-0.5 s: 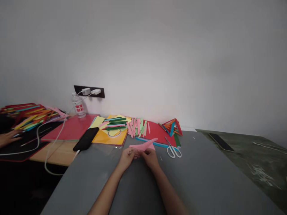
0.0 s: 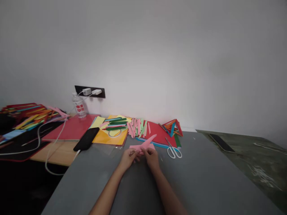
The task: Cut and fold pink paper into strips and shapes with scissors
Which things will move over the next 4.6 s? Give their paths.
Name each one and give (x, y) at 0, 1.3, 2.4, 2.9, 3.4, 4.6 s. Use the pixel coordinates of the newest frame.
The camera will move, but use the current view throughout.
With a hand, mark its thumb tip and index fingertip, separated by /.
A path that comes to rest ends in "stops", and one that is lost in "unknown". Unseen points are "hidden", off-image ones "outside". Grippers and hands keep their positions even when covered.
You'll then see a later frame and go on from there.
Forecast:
folded pink paper strip: (146, 144) (144, 142) (143, 141) (143, 140) (143, 140) (140, 140)
right hand: (143, 148)/(144, 156) (139, 153)/(137, 152) (142, 149)/(141, 153) stops

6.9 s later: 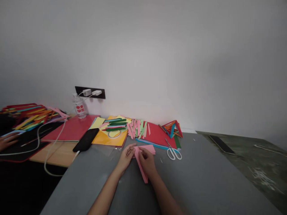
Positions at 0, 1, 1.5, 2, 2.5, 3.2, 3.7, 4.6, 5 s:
folded pink paper strip: (141, 166) (143, 169) (142, 169) (139, 169) (139, 170) (140, 171) (140, 170) (136, 171) (134, 170)
left hand: (135, 150)/(136, 145) (138, 153)/(139, 155) (138, 152)/(139, 154) (138, 151)/(138, 154) (137, 151)/(138, 153) (139, 152)/(140, 153) (140, 154)/(139, 154) (138, 152)/(139, 154) (138, 152)/(139, 153)
right hand: (139, 153)/(138, 148) (140, 152)/(140, 154) (139, 154)/(137, 154) (141, 152)/(139, 154) (139, 153)/(138, 155) (140, 152)/(141, 157) (140, 152)/(140, 153) (140, 152)/(139, 153) (139, 153)/(137, 154)

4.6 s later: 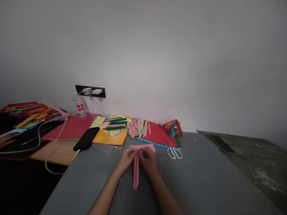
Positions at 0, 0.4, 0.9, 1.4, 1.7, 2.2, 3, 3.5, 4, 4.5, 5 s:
folded pink paper strip: (136, 170) (134, 169) (131, 169) (139, 169) (137, 170) (136, 168) (138, 166) (142, 165) (143, 166) (136, 168) (136, 162)
left hand: (138, 151)/(140, 154) (138, 151)/(140, 152) (138, 150)/(138, 154) (140, 152)/(140, 156) (140, 152)/(139, 157) (139, 151)/(139, 156) (138, 151)/(141, 151) (138, 151)/(139, 152) (138, 151)/(137, 149) (138, 151)/(138, 151) (133, 147)/(134, 149)
right hand: (140, 152)/(139, 152) (139, 152)/(138, 153) (141, 150)/(140, 152) (141, 151)/(141, 152) (141, 151)/(141, 153) (141, 151)/(142, 155) (139, 152)/(138, 154) (142, 150)/(140, 156) (141, 150)/(137, 155) (140, 152)/(138, 157) (134, 155)/(135, 160)

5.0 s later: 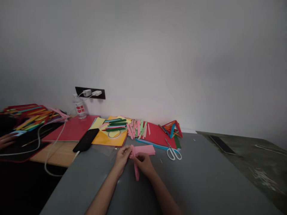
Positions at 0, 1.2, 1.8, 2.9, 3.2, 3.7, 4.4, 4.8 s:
folded pink paper strip: (135, 164) (134, 149) stops
right hand: (134, 157)/(134, 162) (138, 153)/(137, 154) (140, 152)/(139, 152) (140, 151)/(139, 153) (140, 151)/(140, 153) (141, 151)/(142, 148) (142, 151)/(141, 151) (143, 150)/(143, 153)

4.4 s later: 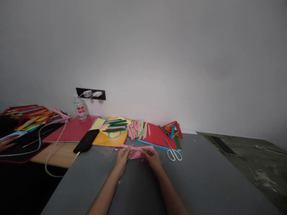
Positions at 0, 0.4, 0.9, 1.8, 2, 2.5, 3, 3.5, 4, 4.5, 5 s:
folded pink paper strip: (134, 148) (134, 148) (128, 148) (132, 148) (135, 147) (144, 140) (154, 135) (145, 130) stops
left hand: (132, 147)/(134, 147) (131, 147)/(133, 146) (135, 150)/(136, 149) (129, 146)/(131, 144) (127, 145)/(128, 143) (130, 146)/(132, 144) (140, 160)/(140, 149) (138, 158)/(141, 152) (136, 156)/(138, 148) (137, 156)/(139, 149) (137, 156)/(141, 150)
right hand: (143, 151)/(142, 152) (144, 151)/(143, 153) (140, 153)/(139, 153) (143, 151)/(142, 154) (148, 149)/(147, 151) (154, 147)/(153, 149) (158, 141)/(157, 142) (146, 153)/(144, 147) (150, 153)/(152, 148) (151, 153)/(152, 147) (153, 150)/(154, 152)

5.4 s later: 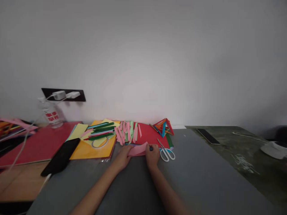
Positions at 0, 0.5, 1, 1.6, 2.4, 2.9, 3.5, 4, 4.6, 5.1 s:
single pink paper rectangle: (138, 149) (142, 144) (140, 141) (140, 140) (131, 135) (123, 130) (128, 134) (133, 132) (130, 132) (130, 133)
white-handled scissors: (165, 152) (165, 152) (165, 152) (165, 152) (165, 152) (158, 146) (148, 137) (151, 141) (143, 149) (142, 150)
left hand: (131, 156)/(134, 148) (132, 135)/(131, 132) (137, 142)/(137, 140) (134, 138)/(134, 138) (133, 135)/(132, 138) (133, 134)/(131, 134) (135, 138)/(134, 138) (140, 143)/(140, 145) (136, 137)/(137, 138) (135, 137)/(136, 137)
right hand: (148, 144)/(148, 147) (152, 139)/(150, 139) (151, 138)/(149, 141) (152, 138)/(150, 137) (143, 141)/(144, 143) unknown

